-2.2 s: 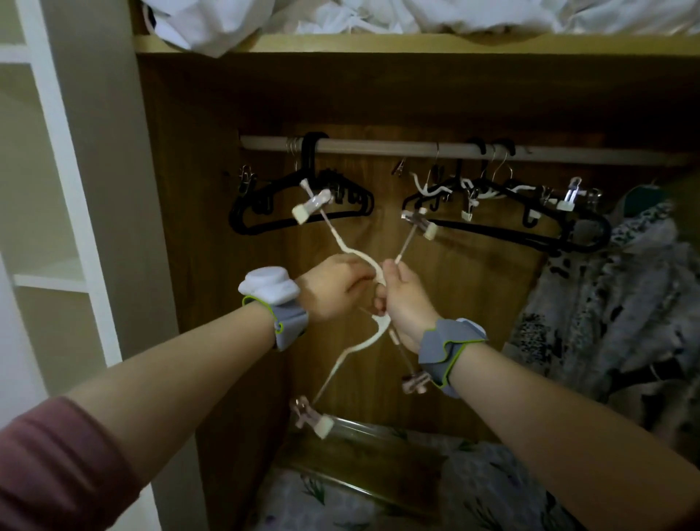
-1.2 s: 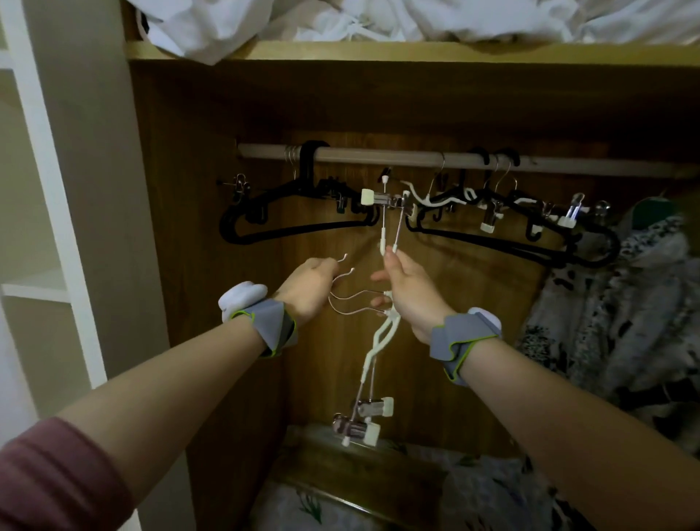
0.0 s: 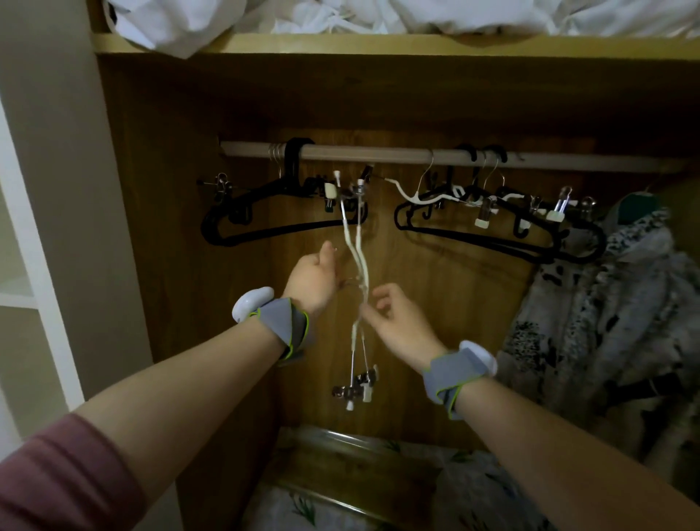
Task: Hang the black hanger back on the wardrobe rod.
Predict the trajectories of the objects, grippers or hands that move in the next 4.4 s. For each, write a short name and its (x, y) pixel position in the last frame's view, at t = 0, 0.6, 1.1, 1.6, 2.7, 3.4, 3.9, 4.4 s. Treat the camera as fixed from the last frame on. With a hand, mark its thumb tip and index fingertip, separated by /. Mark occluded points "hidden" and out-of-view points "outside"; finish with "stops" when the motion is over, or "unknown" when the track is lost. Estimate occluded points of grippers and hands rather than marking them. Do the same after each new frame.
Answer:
pair of white clip hangers: (362, 285) (343, 282) (360, 275) (365, 248) (397, 177) (389, 175) (379, 187) (394, 180)
left hand: (329, 238)/(334, 277) (329, 229)/(344, 267) (340, 225)/(350, 247) (326, 192)/(340, 214) (373, 198)/(383, 175) (378, 195)/(383, 185) (378, 203)/(386, 201) (406, 238)/(399, 209)
right hand: (356, 303)/(371, 290) (348, 330)/(344, 328) (355, 310)/(350, 311) (345, 352)/(346, 331) (391, 167)/(400, 178) (371, 167)/(380, 176) (366, 183)/(366, 192) (402, 192)/(412, 171)

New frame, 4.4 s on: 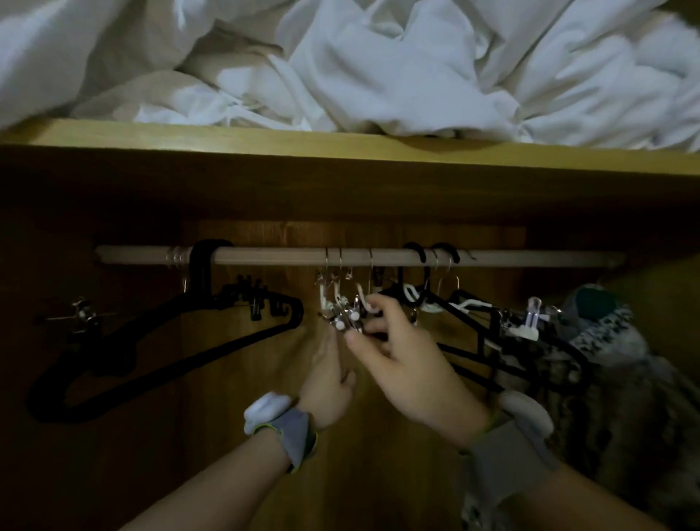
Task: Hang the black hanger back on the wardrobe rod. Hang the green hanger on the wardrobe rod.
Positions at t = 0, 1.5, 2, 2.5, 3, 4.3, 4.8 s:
black plastic hanger: (443, 334) (419, 317) (402, 400) (414, 420) (412, 375) outside outside
black plastic hanger: (498, 339) (498, 339) (498, 339) (478, 347) (475, 314) outside outside
left hand: (357, 364)/(344, 322) (436, 334)/(418, 310) (408, 377)/(416, 401) (424, 411)/(442, 440) (423, 358)/(438, 377) outside outside
right hand: (347, 325)/(357, 288) (460, 322)/(456, 306) (443, 398)/(437, 377) (509, 358)/(538, 337) (520, 326)/(511, 314) (552, 497)/outside outside

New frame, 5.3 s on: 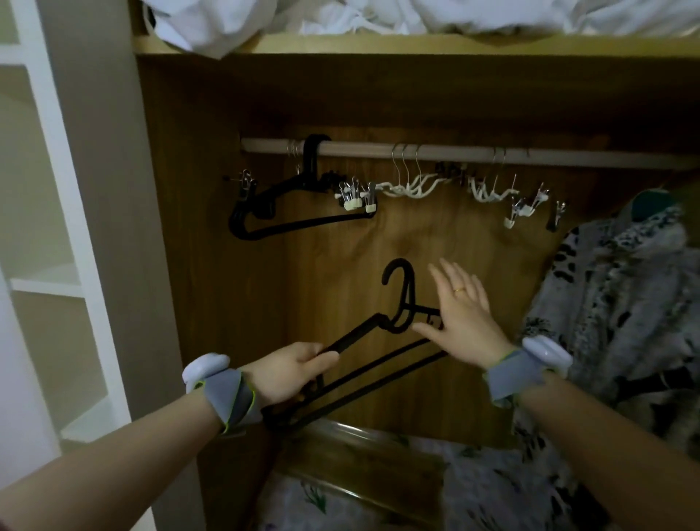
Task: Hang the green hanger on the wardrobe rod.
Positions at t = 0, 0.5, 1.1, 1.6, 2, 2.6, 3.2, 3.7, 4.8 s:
pair of white clip hangers: (400, 191) (400, 191) (400, 191) (400, 190) (438, 194) (460, 183) (445, 178) stops
black plastic hanger: (366, 350) (387, 295) (400, 266) (473, 255) (504, 250) (525, 252) (473, 246) (384, 243) (339, 187)
black plastic hanger: (383, 359) (392, 301) (406, 272) (478, 259) (508, 254) (529, 256) (476, 251) (389, 248) (344, 193)
bunch of black plastic hangers: (304, 203) (304, 203) (304, 203) (304, 203) (304, 203) (304, 203) (304, 203) (302, 195) (319, 186)
white clip hanger: (420, 194) (420, 194) (420, 194) (418, 192) (454, 193) (482, 189) (473, 189) stops
left hand: (337, 349)/(333, 371) (346, 287)/(343, 282) (363, 237)/(361, 237) (382, 175)/(351, 164) (457, 204)/(441, 185) (490, 198)/(459, 185) (397, 216)/(396, 185) (269, 196)/(276, 169) (327, 180)/(336, 188)
right hand: (410, 319)/(428, 263) (422, 257)/(432, 260) (487, 266)/(464, 272) (507, 260)/(506, 264) (521, 242)/(523, 254) (525, 248)/(536, 260) (464, 236)/(465, 250) (369, 231)/(377, 252) (337, 182)/(329, 190)

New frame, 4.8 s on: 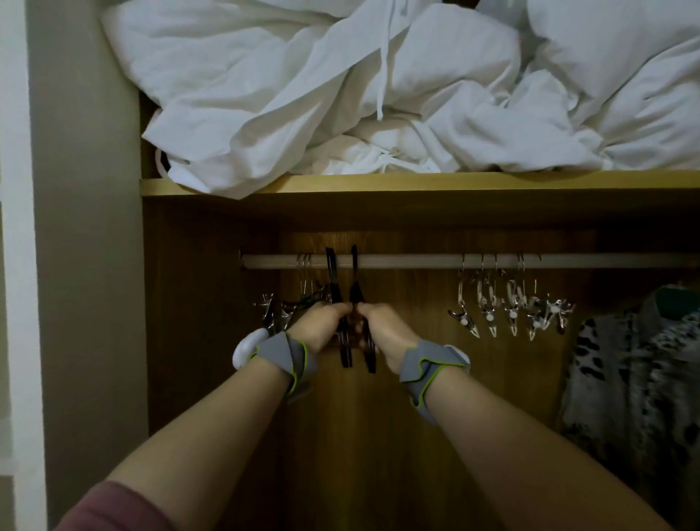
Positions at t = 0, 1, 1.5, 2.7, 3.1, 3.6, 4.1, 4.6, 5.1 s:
bunch of black plastic hangers: (338, 312) (388, 327) (363, 321) stops
green clip hanger: hidden (587, 307) (591, 319) (559, 290) (550, 334) (614, 449) (444, 388) (363, 345) (286, 278)
left hand: (348, 306)/(357, 313) (427, 308)/(398, 280) (601, 339)/(585, 278) (508, 300)/(510, 288) (509, 303)/(512, 289) (524, 365)/(522, 327) (422, 432)/(390, 347) (275, 406)/(254, 381) (182, 291)/(158, 295)
right hand: (358, 306)/(350, 317) (614, 280)/(588, 276) (612, 310)/(607, 303) (567, 282)/(569, 273) (565, 315)/(558, 315) (601, 315)/(593, 337) (520, 283)/(512, 304) (463, 293)/(446, 297) (324, 307)/(308, 301)

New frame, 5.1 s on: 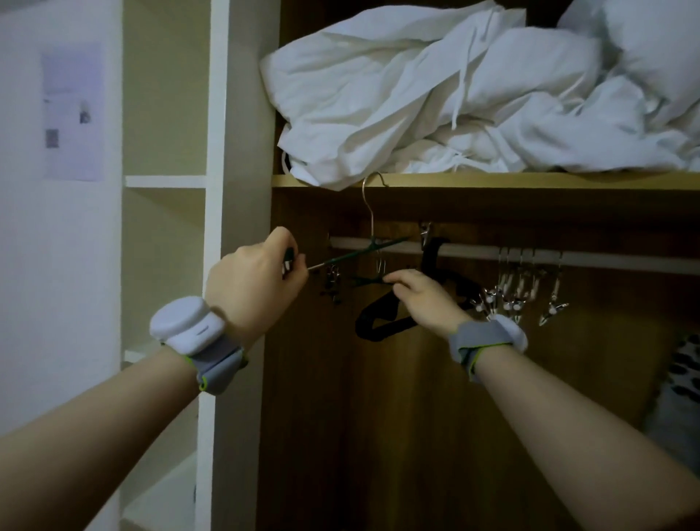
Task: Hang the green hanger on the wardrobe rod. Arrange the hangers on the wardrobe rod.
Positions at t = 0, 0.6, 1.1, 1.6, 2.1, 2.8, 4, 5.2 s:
bunch of black plastic hangers: (421, 290) (429, 293) (438, 291) (440, 300) (433, 294) (433, 287) (437, 287) (435, 303)
green clip hanger: (370, 250) (338, 286) (396, 278) (406, 270) (392, 273) (413, 281) stops
left hand: (304, 251)/(288, 253) (295, 289)/(283, 290) (373, 271)/(363, 270) (378, 285)/(367, 284) (371, 281)/(362, 283) (390, 282)/(379, 289) (402, 292)/(392, 285) (377, 265)/(386, 254)
right hand: (395, 280)/(382, 275) (361, 319)/(369, 318) (399, 322)/(399, 314) (435, 308)/(453, 285) (429, 327)/(431, 285) (424, 331)/(418, 302) (424, 324)/(423, 300) (440, 331)/(452, 316)

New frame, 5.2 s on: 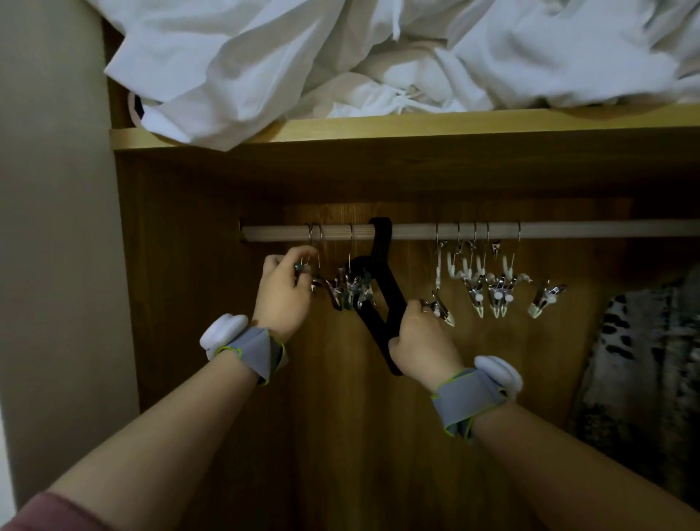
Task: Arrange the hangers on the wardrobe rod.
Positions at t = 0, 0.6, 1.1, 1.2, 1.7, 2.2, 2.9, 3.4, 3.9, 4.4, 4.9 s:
bunch of black plastic hangers: (382, 298) (362, 300) (370, 291) (371, 292) (370, 292) (372, 287) (373, 288) (373, 283) stops
left hand: (305, 260)/(315, 244) (332, 296)/(330, 275) (330, 300)/(323, 272) (333, 301)/(331, 273) (346, 302)/(306, 278) (323, 290)/(311, 265) (308, 286)/(305, 250) (305, 270)/(297, 262) (309, 284)/(298, 269) (291, 274)/(278, 264) (294, 272)/(278, 266)
right hand: (394, 335)/(405, 313) (363, 330)/(367, 307) (384, 316)/(374, 307) (385, 317)/(375, 306) (383, 317)/(371, 305) (385, 319)/(375, 305) (383, 319)/(374, 306) (379, 319)/(377, 304) (380, 320)/(375, 306) (377, 320)/(379, 304) (381, 319)/(381, 303)

